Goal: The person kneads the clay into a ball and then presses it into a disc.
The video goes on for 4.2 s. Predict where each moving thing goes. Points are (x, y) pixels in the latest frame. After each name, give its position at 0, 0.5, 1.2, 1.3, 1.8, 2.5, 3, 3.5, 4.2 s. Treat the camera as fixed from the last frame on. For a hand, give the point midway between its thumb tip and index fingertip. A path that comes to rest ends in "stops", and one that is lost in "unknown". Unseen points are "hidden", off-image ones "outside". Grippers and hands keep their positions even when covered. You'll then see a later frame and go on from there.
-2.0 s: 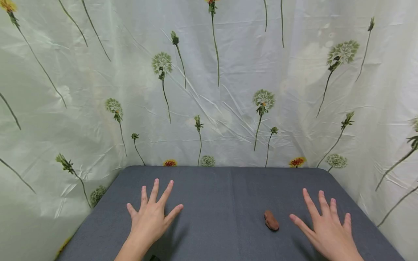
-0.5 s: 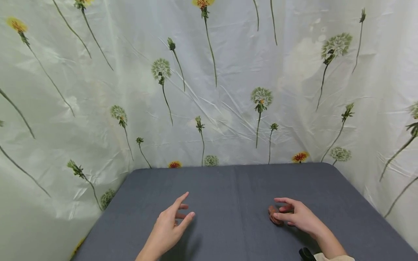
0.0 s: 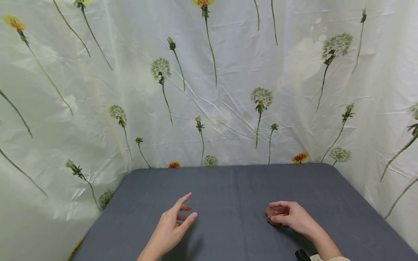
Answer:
brown lump of clay: (272, 215) (246, 205) (214, 204) (214, 203) (222, 208) (230, 209) stops
left hand: (194, 203) (205, 187) (205, 170) (203, 170) (205, 172) (211, 175) (212, 177) (211, 177) (206, 176)
right hand: (268, 212) (244, 203) (210, 200) (209, 197) (223, 178) (236, 172) stops

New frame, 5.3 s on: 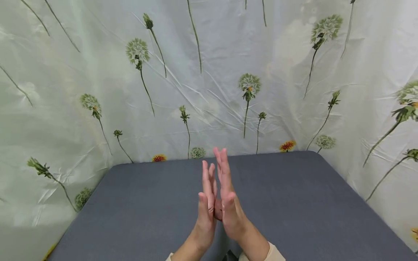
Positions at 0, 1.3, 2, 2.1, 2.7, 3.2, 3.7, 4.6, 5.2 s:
brown lump of clay: (219, 210) (216, 209) (202, 212) (192, 214) (203, 207) (203, 206) (205, 200) (206, 201) (204, 204)
left hand: (193, 172) (187, 171) (172, 166) (165, 163) (176, 157) (176, 156) (178, 157) (180, 158) (182, 159)
right hand: (222, 172) (221, 168) (207, 179) (201, 188) (210, 169) (208, 165) (208, 159) (209, 160) (207, 162)

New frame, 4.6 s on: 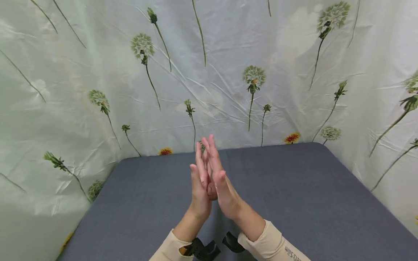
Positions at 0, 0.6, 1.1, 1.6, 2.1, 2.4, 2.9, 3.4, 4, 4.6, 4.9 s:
brown lump of clay: (212, 191) (211, 194) (211, 192) (207, 193) (208, 191) (210, 190) (213, 187) (214, 184) (213, 188) (210, 185) (217, 182)
left hand: (187, 151) (189, 152) (186, 147) (180, 146) (180, 147) (190, 151) (191, 147) (190, 143) (188, 149) (186, 143) (188, 148)
right hand: (215, 152) (213, 154) (216, 162) (212, 165) (210, 160) (212, 157) (224, 157) (220, 154) (217, 155) (217, 154) (218, 145)

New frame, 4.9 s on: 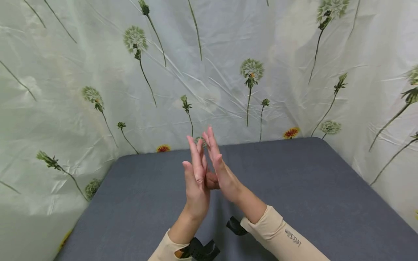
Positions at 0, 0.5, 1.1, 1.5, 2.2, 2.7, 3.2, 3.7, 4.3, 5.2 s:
brown lump of clay: (212, 181) (212, 183) (215, 189) (216, 188) (218, 187) (208, 190) (201, 188) (209, 187) (213, 187) (215, 188)
left hand: (182, 147) (183, 149) (188, 154) (185, 152) (194, 154) (184, 150) (177, 148) (185, 151) (187, 152) (192, 154)
right hand: (213, 142) (209, 143) (208, 145) (209, 164) (224, 152) (213, 161) (208, 164) (217, 156) stops

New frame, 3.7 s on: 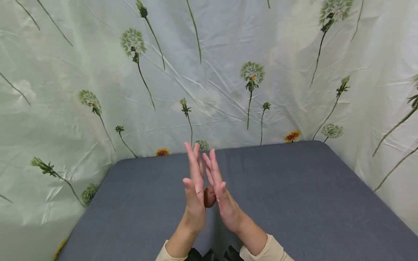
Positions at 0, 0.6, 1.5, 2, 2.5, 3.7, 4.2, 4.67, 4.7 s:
brown lump of clay: (209, 196) (213, 197) (215, 197) (207, 196) (209, 199) (205, 198) (218, 197) stops
left hand: (184, 158) (185, 160) (191, 162) (183, 159) (185, 162) (183, 163) (196, 170) (195, 166) (196, 166)

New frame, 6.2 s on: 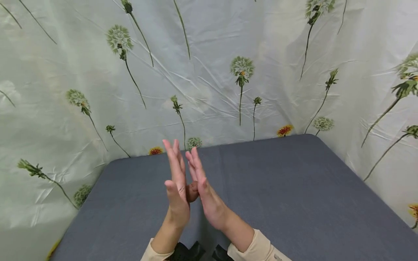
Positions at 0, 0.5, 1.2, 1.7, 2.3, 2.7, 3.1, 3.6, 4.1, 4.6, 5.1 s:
brown lump of clay: (192, 192) (209, 188) (199, 188) (206, 186) (206, 186) (203, 188) (194, 188) (213, 185) (214, 187) (206, 185) (188, 190)
left hand: (166, 159) (177, 161) (174, 160) (176, 160) (179, 161) (174, 158) (167, 156) (189, 164) (186, 164) (177, 159) (160, 157)
right hand: (199, 161) (212, 152) (205, 157) (211, 152) (214, 150) (215, 151) (207, 155) (219, 146) (219, 147) (210, 153) (195, 165)

